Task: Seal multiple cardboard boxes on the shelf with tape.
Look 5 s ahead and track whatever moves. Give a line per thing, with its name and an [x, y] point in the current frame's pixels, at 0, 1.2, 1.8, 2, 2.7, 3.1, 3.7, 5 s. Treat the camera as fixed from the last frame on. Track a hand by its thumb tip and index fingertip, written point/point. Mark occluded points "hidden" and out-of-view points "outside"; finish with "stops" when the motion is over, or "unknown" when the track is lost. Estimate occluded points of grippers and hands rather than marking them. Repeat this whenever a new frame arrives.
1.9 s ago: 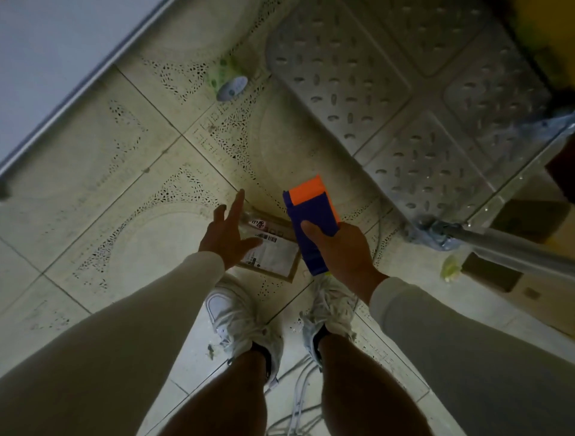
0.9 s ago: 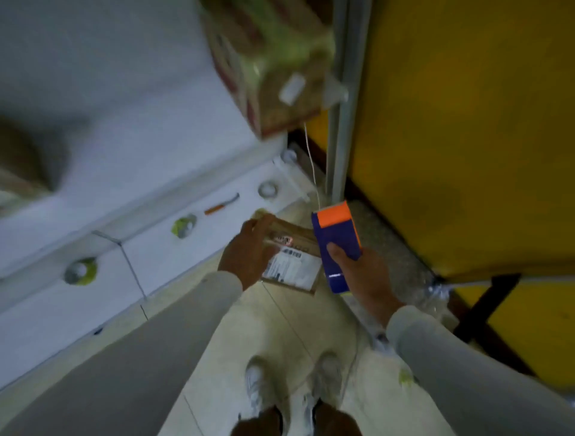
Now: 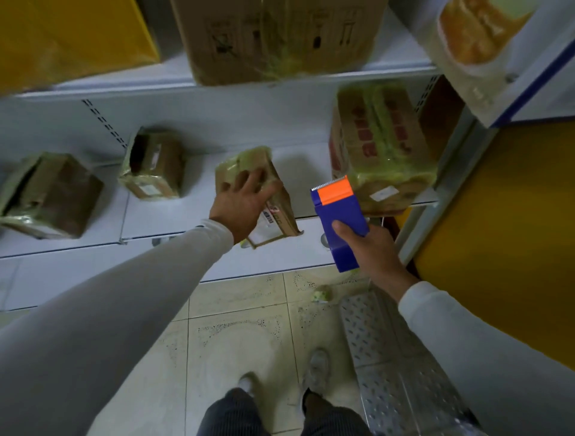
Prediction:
blue and orange tape dispenser: [341, 221] [302, 194] [290, 182] [278, 183] [302, 155] [302, 163] [273, 180] [299, 216]
small taped cardboard box with side label: [257, 196] [248, 183] [246, 180] [246, 180] [246, 180] [246, 180] [222, 187] [226, 176]
left hand: [253, 209]/[273, 181] [237, 206]/[249, 178] [253, 163]/[266, 173] [241, 173]/[252, 173] [206, 166]/[210, 170] [215, 171]/[212, 175] [200, 173]/[195, 161] [264, 188]/[249, 158]
right hand: [336, 222]/[338, 230] [298, 196]/[301, 204] [290, 189]/[298, 192] [278, 189]/[289, 192] [294, 162]/[316, 164] [296, 166]/[309, 172] [266, 183]/[279, 190] [288, 218]/[311, 223]

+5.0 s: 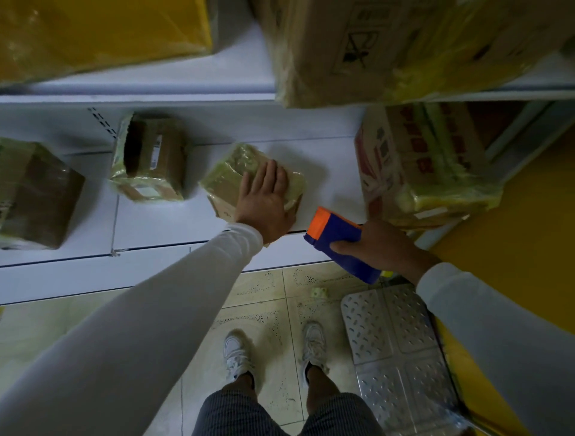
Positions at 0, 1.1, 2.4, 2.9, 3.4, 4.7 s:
blue and orange tape dispenser: [342, 243] [319, 225] [336, 201] [327, 204] [310, 208] [342, 237]
small taped cardboard box with side label: [252, 187] [260, 182] [260, 182] [260, 182] [253, 177] [255, 174]
left hand: [298, 204]/[279, 165] [276, 197]/[289, 198] [231, 204]/[229, 198] [237, 207]/[243, 180] [260, 205]/[268, 175] [270, 210]/[272, 184]
right hand: [330, 244]/[357, 252] [318, 239]/[334, 237] [330, 210]/[350, 210] [320, 214]/[339, 215] [305, 217]/[323, 220] [336, 240]/[359, 251]

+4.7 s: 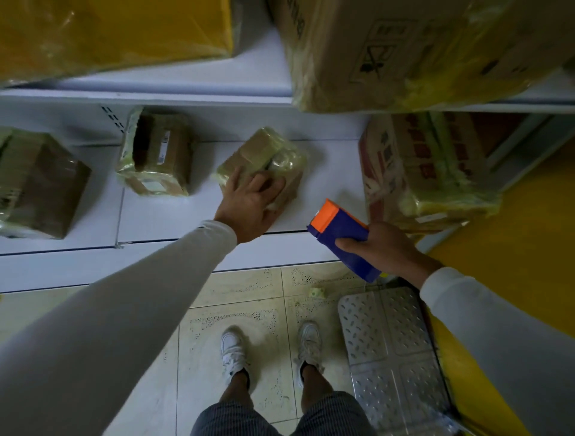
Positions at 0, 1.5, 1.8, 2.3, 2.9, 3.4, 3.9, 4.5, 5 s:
blue and orange tape dispenser: [344, 237] [316, 230] [295, 236] [338, 218] [335, 208] [331, 209] [328, 212] [349, 219] [333, 252]
left hand: [274, 209]/[277, 183] [272, 199]/[282, 188] [247, 213]/[259, 216] [197, 200]/[203, 205] [222, 200]/[229, 202] [240, 199]/[244, 173] [260, 198]/[244, 152] [272, 200]/[284, 170] [291, 204]/[280, 164]
right hand: [337, 241]/[360, 252] [317, 244]/[328, 240] [296, 254]/[304, 245] [333, 234]/[351, 228] [329, 215]/[352, 217] [322, 217]/[342, 218] [320, 220]/[337, 222] [337, 226]/[364, 230] [323, 252]/[346, 257]

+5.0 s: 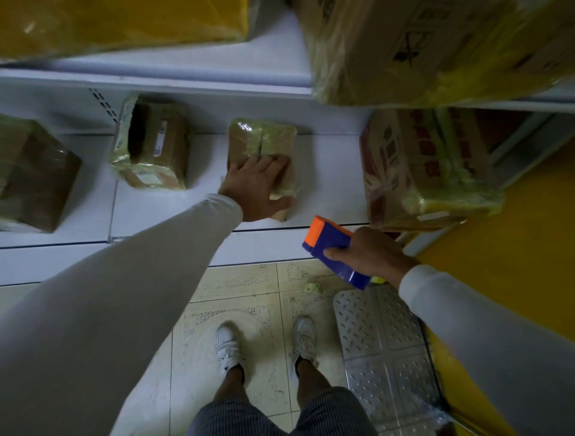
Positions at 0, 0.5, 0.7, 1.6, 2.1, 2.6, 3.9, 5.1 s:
blue and orange tape dispenser: [336, 250] [347, 239] [345, 229] [331, 201] [210, 242] [221, 257] [200, 243] [225, 223]
small taped cardboard box with side label: [261, 167] [259, 166] [259, 170] [288, 170] stops
small cardboard box with white top labels: [151, 144] [151, 144] [151, 144] [151, 144] [151, 144] [147, 141] [176, 210] [164, 208]
left hand: [294, 200]/[282, 159] [302, 197]/[285, 154] [274, 204]/[262, 159] [223, 174]/[204, 145] [129, 178]/[112, 143] [166, 169]/[132, 131] [155, 226]/[158, 168] [100, 175]/[104, 182]
right hand: [326, 250]/[349, 256] [336, 237]/[364, 250] [337, 228]/[363, 242] [318, 202]/[331, 213] [203, 241]/[224, 272] [214, 259]/[230, 281] [191, 248]/[211, 267] [205, 231]/[235, 231]

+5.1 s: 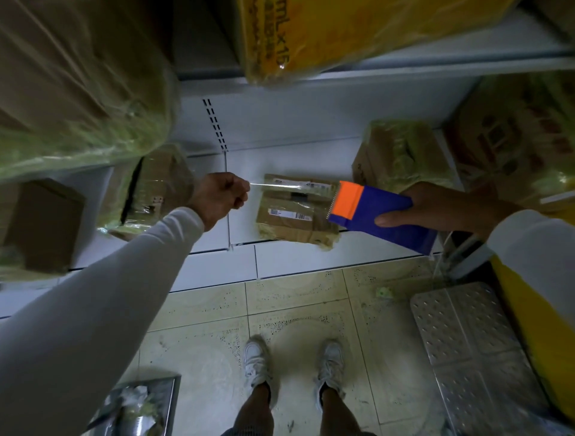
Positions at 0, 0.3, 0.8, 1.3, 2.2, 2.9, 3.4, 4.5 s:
blue and orange tape dispenser: [380, 215] [373, 210] [368, 217] [362, 218] [358, 244] [378, 250] [368, 240] [346, 238]
small cardboard box with white top labels: [298, 211] [298, 211] [298, 211] [295, 206] [284, 200] [294, 190] stops
left hand: [244, 184]/[250, 189] [244, 186]/[248, 191] [259, 197]/[258, 205] [267, 190]/[261, 178] [305, 212]/[302, 187] [317, 216]/[322, 180] [308, 214]/[317, 185] [256, 203]/[262, 208]
right hand: [373, 221]/[380, 224] [362, 215]/[374, 219] [355, 218]/[371, 225] [348, 218]/[360, 225] [344, 244]/[366, 245] [371, 250]/[391, 265] [364, 248]/[376, 254] [344, 248]/[362, 247]

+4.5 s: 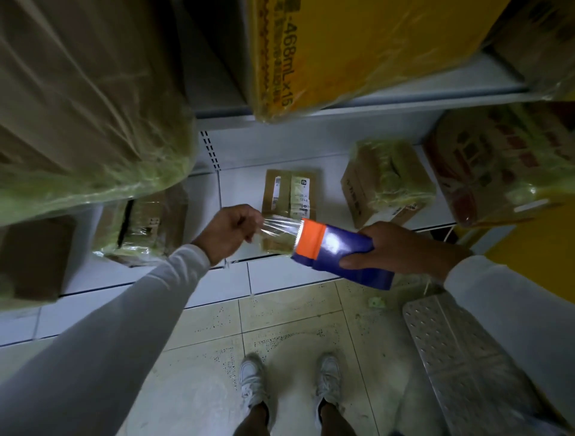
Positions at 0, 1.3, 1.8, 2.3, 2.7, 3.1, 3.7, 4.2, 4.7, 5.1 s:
blue and orange tape dispenser: [341, 253] [341, 240] [338, 238] [373, 242] [376, 258] [372, 267] [368, 251] [370, 248] [358, 253] [333, 257]
small cardboard box with white top labels: [289, 209] [289, 209] [289, 209] [291, 205] [288, 204] [289, 203] [286, 204] [273, 207] [287, 210] [286, 205]
left hand: [253, 221]/[259, 226] [271, 233]/[277, 208] [285, 238]/[291, 196] [282, 229]/[293, 201] [282, 231]/[293, 203] [298, 231]/[302, 202] [290, 234]/[298, 205] [305, 234]/[291, 205] [283, 239]/[292, 203] [289, 234]/[300, 227]
right hand: [341, 262]/[357, 260] [333, 246]/[345, 246] [331, 244]/[343, 246] [365, 247]/[376, 248] [359, 252]/[375, 250] [362, 268]/[387, 272] [363, 254]/[381, 260] [365, 252]/[383, 259] [355, 261]/[369, 261] [334, 268]/[348, 265]

